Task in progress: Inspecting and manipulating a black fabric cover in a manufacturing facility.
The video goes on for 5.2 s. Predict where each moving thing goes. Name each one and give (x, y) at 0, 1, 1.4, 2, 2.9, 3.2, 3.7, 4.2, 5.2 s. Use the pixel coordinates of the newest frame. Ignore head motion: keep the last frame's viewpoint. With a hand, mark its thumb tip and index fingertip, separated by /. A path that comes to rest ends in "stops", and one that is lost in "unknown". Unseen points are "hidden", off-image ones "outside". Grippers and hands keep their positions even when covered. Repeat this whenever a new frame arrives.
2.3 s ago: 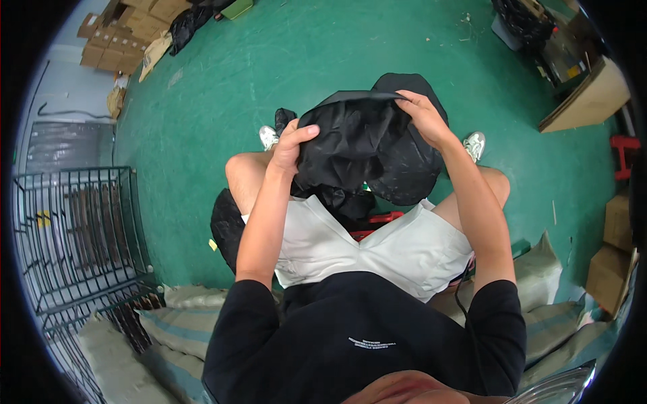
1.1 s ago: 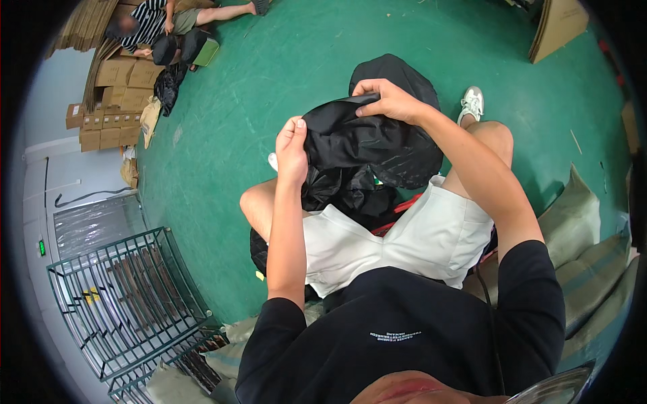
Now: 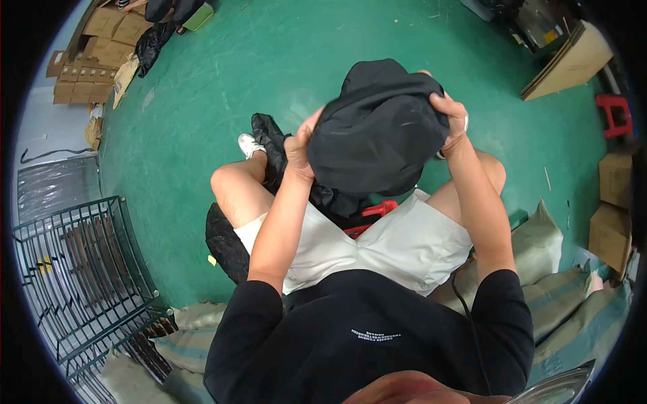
black fabric cover: (376, 136) (337, 86) (369, 56) (423, 14) (364, 98) (356, 113) (345, 133) (409, 161) (409, 161)
black fabric cover: hidden hidden hidden hidden hidden hidden hidden (351, 199) (313, 157)
left hand: (304, 129)/(336, 114) (337, 127)/(348, 114) (355, 137)/(363, 128) (339, 124)/(340, 112) (352, 109)/(347, 113) (353, 129)/(348, 135) (353, 150)/(350, 161) (349, 175)/(345, 178) (294, 147)/(306, 154)
right hand: (431, 100)/(408, 79) (423, 83)/(401, 88) (414, 100)/(399, 97) (403, 116)/(398, 108) (419, 106)/(422, 116) (422, 134)/(427, 143) (419, 154)/(420, 162) (421, 122)/(424, 120) (365, 156)/(355, 129)

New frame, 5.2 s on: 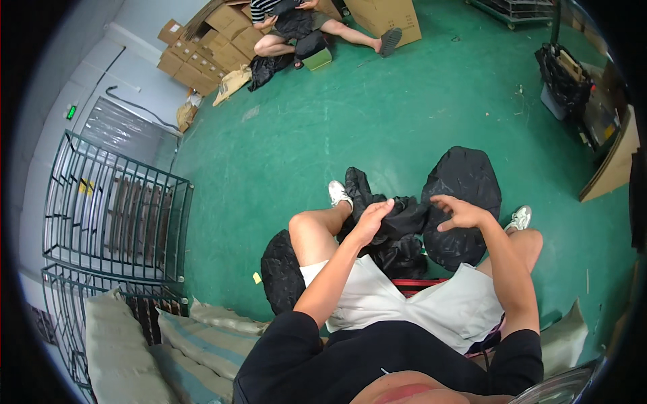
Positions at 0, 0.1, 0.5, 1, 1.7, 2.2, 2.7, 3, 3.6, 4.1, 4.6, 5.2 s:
black fabric cover: (402, 216) (408, 214) (429, 166) (456, 207) (441, 210) (428, 223) (425, 197) (424, 191) (421, 201) (427, 196) (446, 199) (432, 199)
left hand: (391, 203)/(397, 212) (385, 198)/(396, 199) (399, 170)/(404, 147) (416, 240)/(419, 223) (444, 192)/(442, 196) (423, 191)/(414, 177) (396, 194)/(399, 179) (384, 178)/(388, 169) (380, 161)/(391, 171) (383, 160)/(408, 171) (403, 188)/(407, 180) (380, 177)/(382, 175)
right hand: (442, 228)/(439, 204) (438, 229)/(435, 195) (454, 187)/(450, 183) (499, 168)/(491, 169) (460, 190)/(464, 180) (451, 190)/(451, 184) (456, 189)/(456, 185) (461, 184)/(454, 173) (471, 189)/(460, 186) (476, 178)/(462, 177) (487, 163)/(475, 161) (475, 182)/(475, 185)

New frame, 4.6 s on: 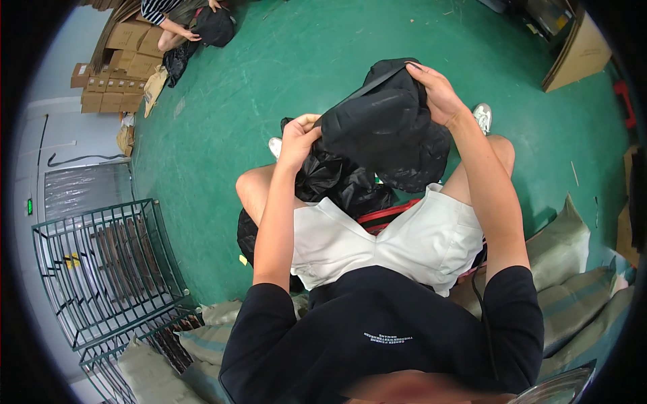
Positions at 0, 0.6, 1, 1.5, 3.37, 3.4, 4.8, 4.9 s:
black fabric cover: (372, 121) (356, 125) (343, 129) (355, 109) (374, 116) (375, 115) (403, 113) (403, 116)
left hand: (321, 125)/(324, 115) (293, 123)/(294, 121) (262, 122)/(278, 113) (281, 112)/(293, 95) (330, 103)/(344, 105) (327, 103)/(342, 105) (380, 130)/(375, 135) (378, 134)/(373, 139)
right hand: (407, 67)/(392, 69) (401, 92)/(404, 95) (413, 79)/(399, 87) (409, 83)/(391, 69) (416, 71)/(394, 76) (411, 74)/(394, 78) (449, 145)/(451, 145) (447, 150)/(452, 149)

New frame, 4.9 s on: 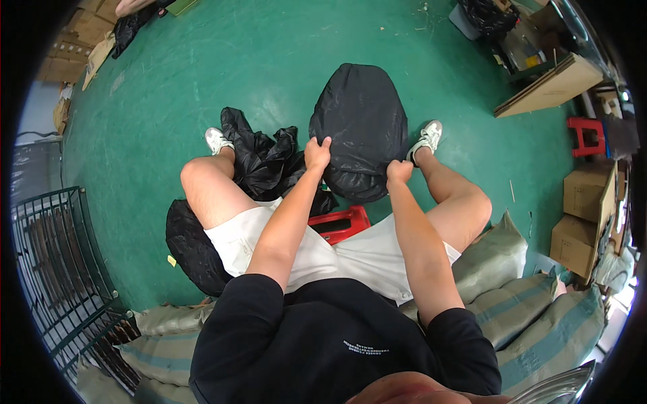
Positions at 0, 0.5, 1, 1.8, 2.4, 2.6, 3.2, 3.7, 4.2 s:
black fabric cover: hidden hidden hidden (308, 194) (309, 191) (308, 187) (284, 158) (322, 118) (271, 118)
left hand: (329, 138)/(321, 142) (335, 149)/(333, 158) (335, 159)/(326, 170) (310, 182)/(307, 187) (307, 204)/(304, 200) (301, 196)/(300, 193) (262, 133)/(263, 132) (293, 157)/(320, 174) (223, 125)/(238, 111)
right hand: (397, 162)/(402, 162) (379, 162)/(384, 163) (395, 178)/(396, 182) (355, 148)/(355, 128) (366, 146)/(364, 128) (359, 141)/(356, 124) (299, 158)/(292, 133) (337, 98)/(310, 108) (337, 130)/(330, 134)

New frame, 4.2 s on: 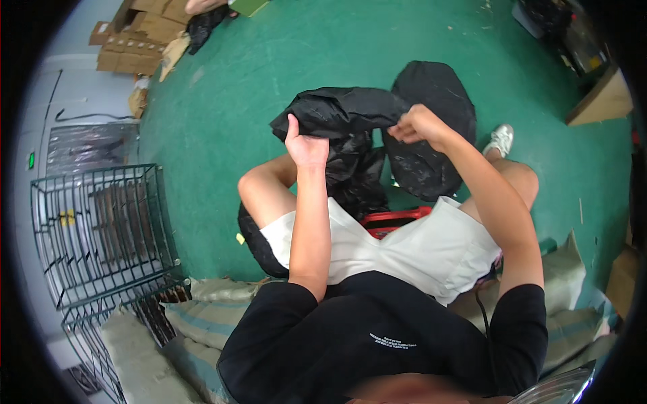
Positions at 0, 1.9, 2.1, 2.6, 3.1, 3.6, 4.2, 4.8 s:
black fabric cover: (339, 111) (364, 154) (372, 153) (396, 152) (394, 140) (397, 116) (433, 107) (426, 95)
left hand: (294, 115)/(308, 103) (306, 146)/(332, 118) (314, 130)/(332, 122) (324, 123)/(352, 119) (296, 117)/(325, 105) (290, 114)/(331, 94) (384, 135)/(398, 124) (388, 69)/(400, 69)
right hand: (401, 125)/(395, 129) (408, 141)/(389, 122) (418, 110)/(402, 105) (458, 113)/(426, 110) (484, 89)/(444, 83) (489, 80)/(438, 73) (479, 74)/(459, 67) (461, 71)/(456, 65)

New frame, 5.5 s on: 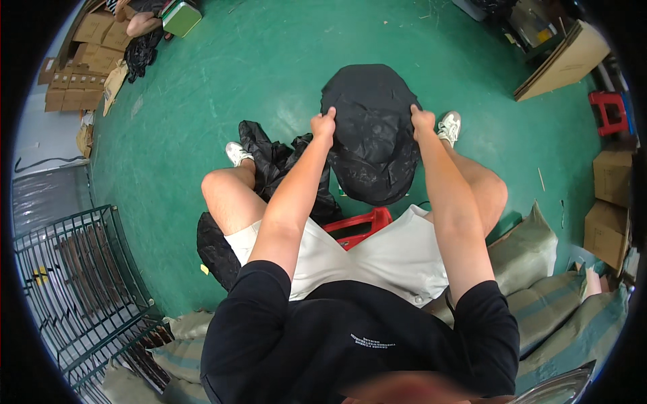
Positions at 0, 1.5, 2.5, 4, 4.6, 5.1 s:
black fabric cover: (371, 116) (357, 136) (346, 119) stops
black fabric cover: hidden hidden hidden (373, 160) (368, 140) (363, 125)
left hand: (333, 105)/(326, 112) (353, 167)/(349, 180) (294, 174)/(281, 196) (357, 246)/(359, 222) unknown
right hand: (411, 103)/(416, 111) (408, 170)/(413, 172) (412, 142)/(422, 139) (363, 130)/(355, 112) (365, 121)/(360, 102) (374, 112)/(371, 99)

